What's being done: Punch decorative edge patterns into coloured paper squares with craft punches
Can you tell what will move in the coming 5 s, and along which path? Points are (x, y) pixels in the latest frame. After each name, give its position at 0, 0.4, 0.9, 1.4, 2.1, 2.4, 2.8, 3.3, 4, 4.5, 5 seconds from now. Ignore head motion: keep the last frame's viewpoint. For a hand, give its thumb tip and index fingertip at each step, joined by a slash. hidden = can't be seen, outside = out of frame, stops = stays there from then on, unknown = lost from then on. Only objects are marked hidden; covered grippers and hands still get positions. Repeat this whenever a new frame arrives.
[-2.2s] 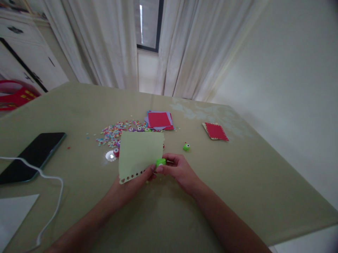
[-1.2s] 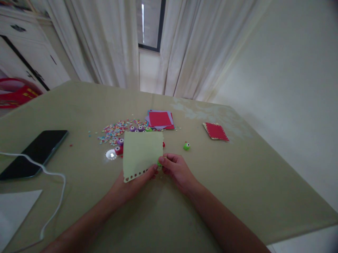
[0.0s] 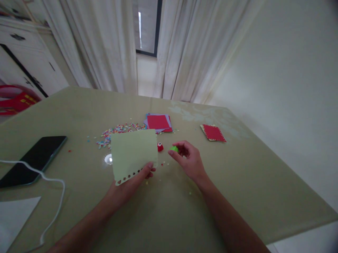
light green paper square: (134, 153) (130, 151) (125, 150) (134, 147) (136, 145) (137, 150) (140, 151) (140, 152) (138, 157) (135, 154) (141, 142)
red craft punch: (160, 148) (160, 148) (164, 158) (162, 161) (162, 161) (160, 161) (160, 161) (158, 163) (158, 163) (162, 161) (163, 159)
left hand: (153, 162)/(150, 174) (150, 160)/(144, 174) (141, 156)/(145, 171) (148, 160)/(143, 177) (151, 162)/(148, 172) (152, 165)/(149, 175) (155, 167)/(153, 173) (155, 168)/(153, 174) (154, 168)/(152, 177) (152, 166)/(149, 178) (153, 163)/(149, 169)
right hand: (168, 152)/(172, 147) (172, 150)/(170, 142) (161, 159)/(159, 154) (155, 163)/(154, 155) (158, 159)/(158, 150) (158, 160)/(159, 154) (157, 162)/(160, 155) (157, 162)/(160, 156) (153, 165)/(158, 160) (155, 164)/(158, 157) (156, 162)/(160, 155)

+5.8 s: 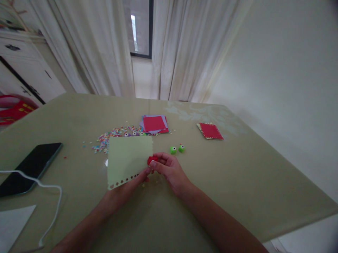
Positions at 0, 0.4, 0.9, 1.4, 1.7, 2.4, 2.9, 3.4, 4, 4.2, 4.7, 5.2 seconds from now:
light green paper square: (129, 159) (131, 158) (132, 160) (131, 149) (129, 157) (126, 158) (126, 160) (126, 161) (126, 157) (127, 155) (129, 156) (127, 159)
left hand: (149, 168)/(148, 172) (150, 169)/(146, 175) (151, 170)/(149, 177) (148, 165)/(147, 169) (149, 168)/(148, 171) (146, 168)/(145, 161) (148, 171)/(146, 163) (148, 173)/(146, 166) (137, 161)/(135, 157) (138, 161)/(135, 154) (145, 164)/(144, 157) (147, 172)/(147, 161)
right hand: (150, 163)/(152, 158) (149, 164)/(152, 161) (149, 167)/(154, 162) (151, 164)/(153, 157) (149, 165)/(153, 158) (149, 169)/(150, 158) stops

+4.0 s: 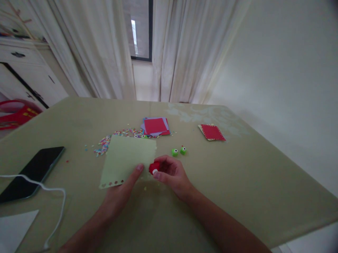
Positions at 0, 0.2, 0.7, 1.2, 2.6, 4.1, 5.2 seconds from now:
left hand: (139, 165)/(137, 161) (139, 164)/(137, 158) (147, 168)/(145, 160) (149, 176)/(148, 165) (141, 166)/(138, 160) (146, 170)/(145, 170) (147, 168)/(146, 170)
right hand: (153, 176)/(154, 164) (153, 173)/(155, 162) (152, 174)/(155, 163) (152, 174)/(153, 163) (152, 177)/(153, 165) (152, 172)/(155, 166) (157, 168)/(156, 160)

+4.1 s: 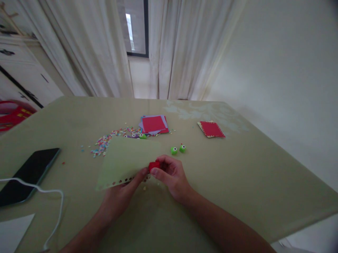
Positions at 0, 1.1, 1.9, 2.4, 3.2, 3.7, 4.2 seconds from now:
light green paper square: (128, 160) (126, 155) (130, 160) (132, 155) (130, 154) (130, 152) (131, 155)
left hand: (145, 169)/(144, 169) (146, 168)/(145, 169) (145, 170)/(145, 172) (145, 168)/(146, 163) (144, 168)/(144, 161) (143, 167)/(143, 171) (145, 168)/(146, 167)
right hand: (151, 171)/(154, 165) (156, 167)/(155, 159) (159, 166)/(156, 156) (159, 164)/(155, 157) (159, 164)/(156, 157) (153, 172)/(156, 159) (151, 174)/(158, 164)

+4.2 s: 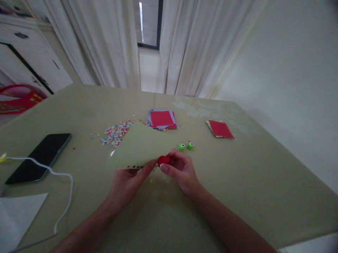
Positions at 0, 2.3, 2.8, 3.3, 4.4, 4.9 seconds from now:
light green paper square: (140, 147) (138, 153) (137, 151) (136, 153) (132, 155) hidden
left hand: (154, 161)/(154, 161) (151, 167)/(149, 163) (148, 165)/(148, 160) (155, 167)/(155, 158) (157, 175)/(154, 167) unknown
right hand: (160, 168)/(166, 159) (157, 168)/(159, 162) (157, 169)/(159, 159) (156, 168)/(157, 164) (154, 175)/(159, 163) (156, 171)/(159, 154)

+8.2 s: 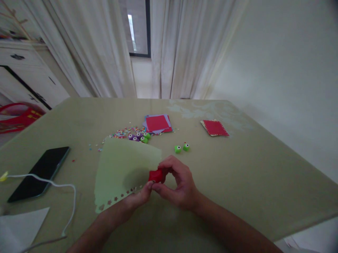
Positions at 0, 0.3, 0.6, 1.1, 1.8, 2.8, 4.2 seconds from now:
light green paper square: (127, 169) (132, 162) (133, 160) (135, 159) (136, 156) (136, 152) (129, 151)
red craft punch: (157, 176) (159, 169) (162, 166) (163, 165) (162, 163) (157, 168) (154, 174)
left hand: (147, 165)/(150, 161) (149, 175)/(145, 161) (145, 165)/(141, 161) (146, 163)/(144, 158) (146, 161)/(145, 155) (144, 159)/(146, 157) (143, 157)/(143, 164)
right hand: (152, 187)/(157, 171) (156, 179)/(161, 165) (161, 170)/(163, 162) (165, 161)/(161, 159) (163, 160)/(162, 156) (157, 172)/(162, 163) (154, 183)/(159, 168)

